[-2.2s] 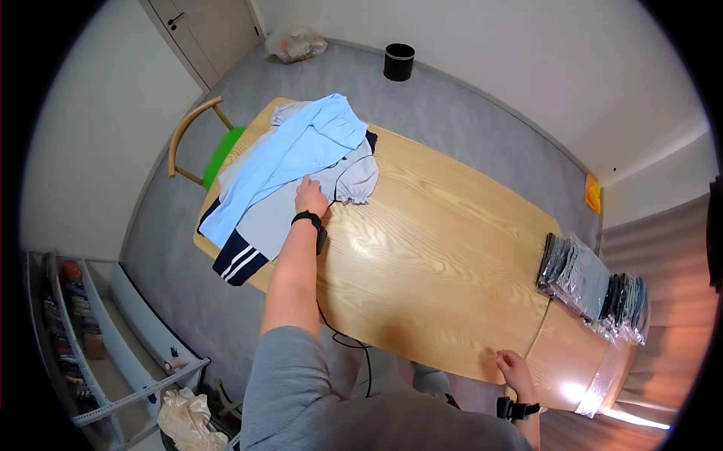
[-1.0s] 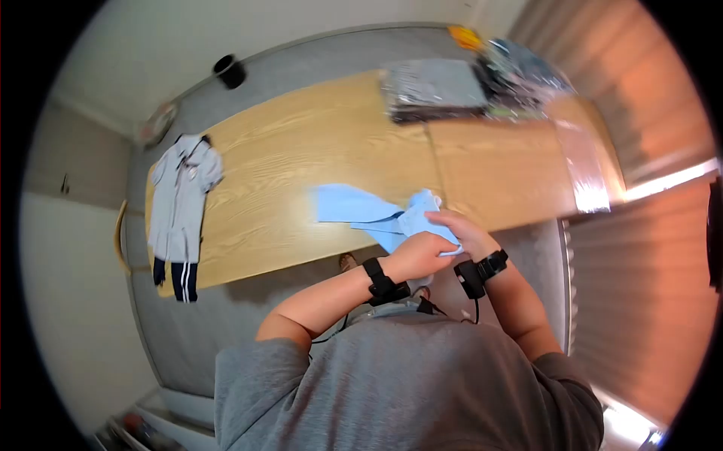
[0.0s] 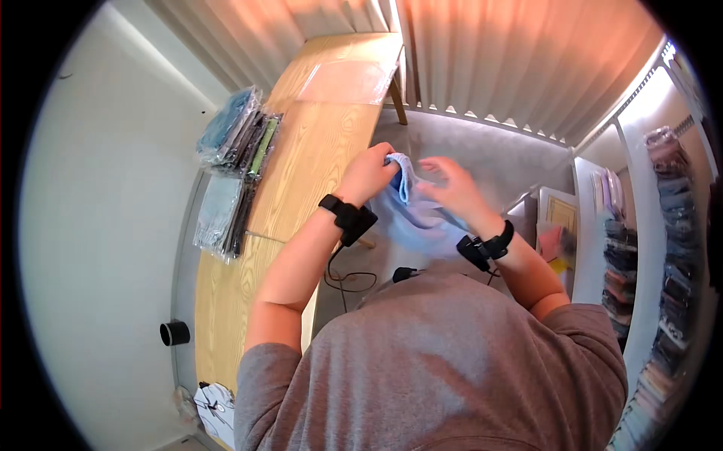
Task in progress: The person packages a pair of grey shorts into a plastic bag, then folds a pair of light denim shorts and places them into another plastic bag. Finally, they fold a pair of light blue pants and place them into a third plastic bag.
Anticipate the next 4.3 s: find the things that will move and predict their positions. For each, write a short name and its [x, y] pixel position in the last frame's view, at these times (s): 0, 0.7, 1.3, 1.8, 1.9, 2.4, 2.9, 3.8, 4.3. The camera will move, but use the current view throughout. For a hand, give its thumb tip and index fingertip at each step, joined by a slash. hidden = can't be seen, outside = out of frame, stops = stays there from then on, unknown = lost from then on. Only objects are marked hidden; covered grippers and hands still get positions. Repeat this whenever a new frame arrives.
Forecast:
light blue pants: [416, 212] [418, 169] [426, 178] [411, 185] [412, 192] [411, 184] [408, 217] [294, 199] [241, 275]
left hand: [394, 161]/[393, 155] [348, 139]/[345, 145] [355, 138]/[367, 141] [393, 124]/[388, 146] [407, 126]/[401, 145] [399, 145]/[385, 130] [395, 175]/[387, 134] [211, 158]/[214, 130] [99, 328]/[99, 322]
right hand: [422, 183]/[424, 164] [458, 129]/[456, 127] [480, 123]/[464, 127] [420, 127]/[417, 135] [409, 135]/[403, 138] [411, 135]/[398, 146] [394, 172]/[385, 171] [386, 218]/[378, 204] [375, 204]/[375, 200]

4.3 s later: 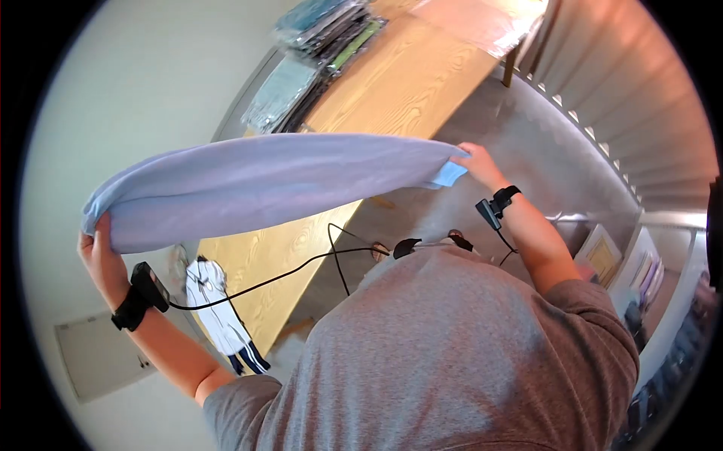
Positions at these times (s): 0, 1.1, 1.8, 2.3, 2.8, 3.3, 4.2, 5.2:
light blue pants: [277, 180] [273, 224] [268, 222] [278, 224] [279, 227] [279, 232] [294, 232] [261, 239]
left hand: [101, 210]/[103, 202] [275, 259]/[265, 253] [276, 256]/[268, 253] [272, 269]/[263, 262] [276, 272]/[266, 260] [279, 269]/[269, 255] [285, 267]/[283, 261] [286, 260]/[274, 250]
right hand: [451, 157]/[453, 152] [318, 161]/[326, 154] [297, 152]/[300, 147] [324, 160]/[326, 149] [323, 164]/[326, 150] [303, 159]/[310, 159] [319, 152]/[324, 149] [262, 187]/[266, 180]

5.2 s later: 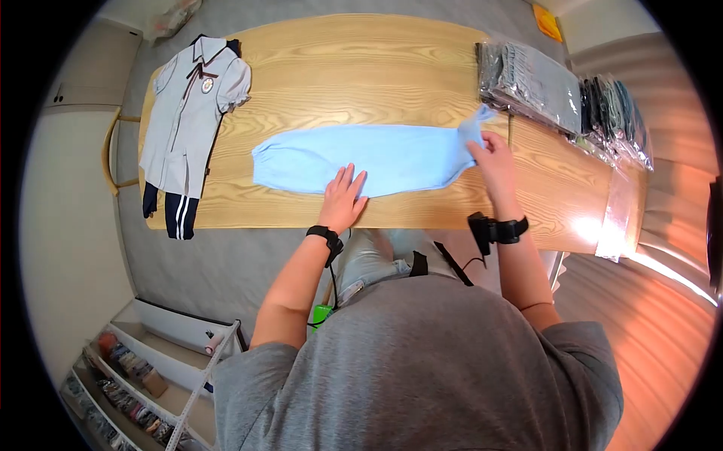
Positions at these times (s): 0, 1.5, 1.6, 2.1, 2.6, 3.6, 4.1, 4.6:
light blue pants: [378, 158] [336, 159] [337, 159] [355, 155] [362, 155] [335, 160] [331, 159] [331, 156]
left hand: [364, 195]/[363, 170] [300, 198]/[300, 180] [304, 191]/[301, 174] [347, 154]/[334, 157] [357, 162]/[351, 163] [282, 158]/[281, 160] [273, 160]/[270, 163] [396, 165]/[392, 155]
right hand: [469, 140]/[473, 136] [359, 164]/[359, 149] [390, 141]/[395, 131] [424, 130]/[431, 128] [434, 128]/[440, 130] [421, 130]/[426, 126] [389, 159]/[402, 151] [399, 158]/[398, 150]

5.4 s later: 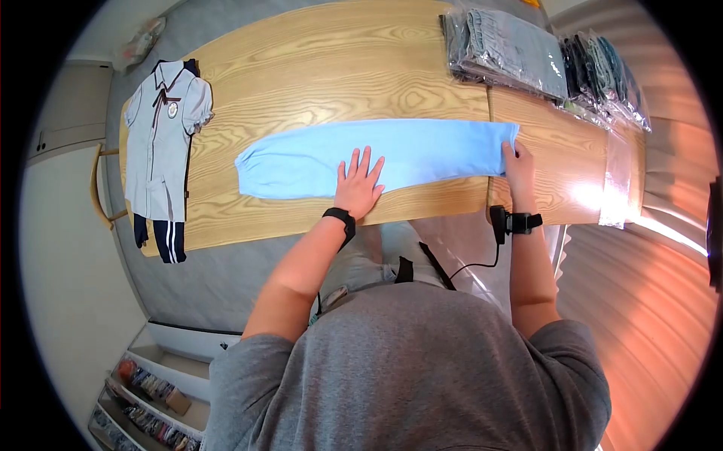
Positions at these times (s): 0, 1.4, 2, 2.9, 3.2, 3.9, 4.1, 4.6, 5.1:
light blue pants: [378, 152] [328, 160] [325, 159] [375, 152] [378, 152] [385, 152] stops
right hand: [504, 141]/[506, 139] [346, 167]/[347, 156] [330, 181]/[335, 156] [412, 145]/[408, 152] [418, 146]/[429, 139] [404, 161]/[410, 134] [484, 162]/[485, 153] [605, 206]/[604, 207] [602, 197]/[599, 198]

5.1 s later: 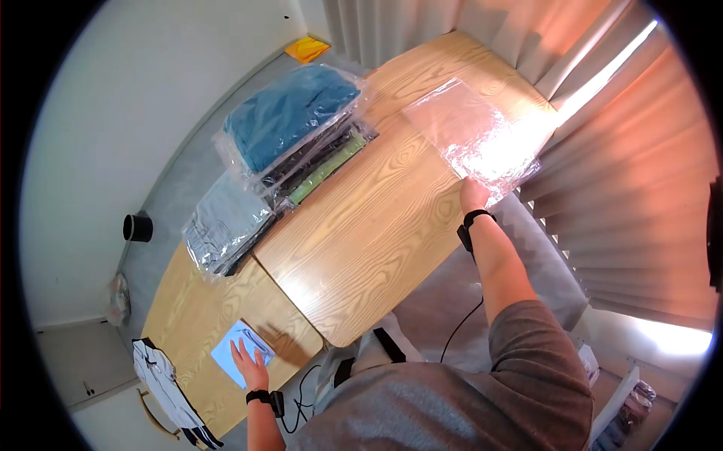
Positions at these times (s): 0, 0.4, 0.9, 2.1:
clear plastic bag: [471, 138] [469, 141] [465, 167] [211, 366]
right hand: [468, 181]/[467, 183] [461, 181]/[465, 182] [439, 203]/[440, 201] [251, 353]/[257, 350]

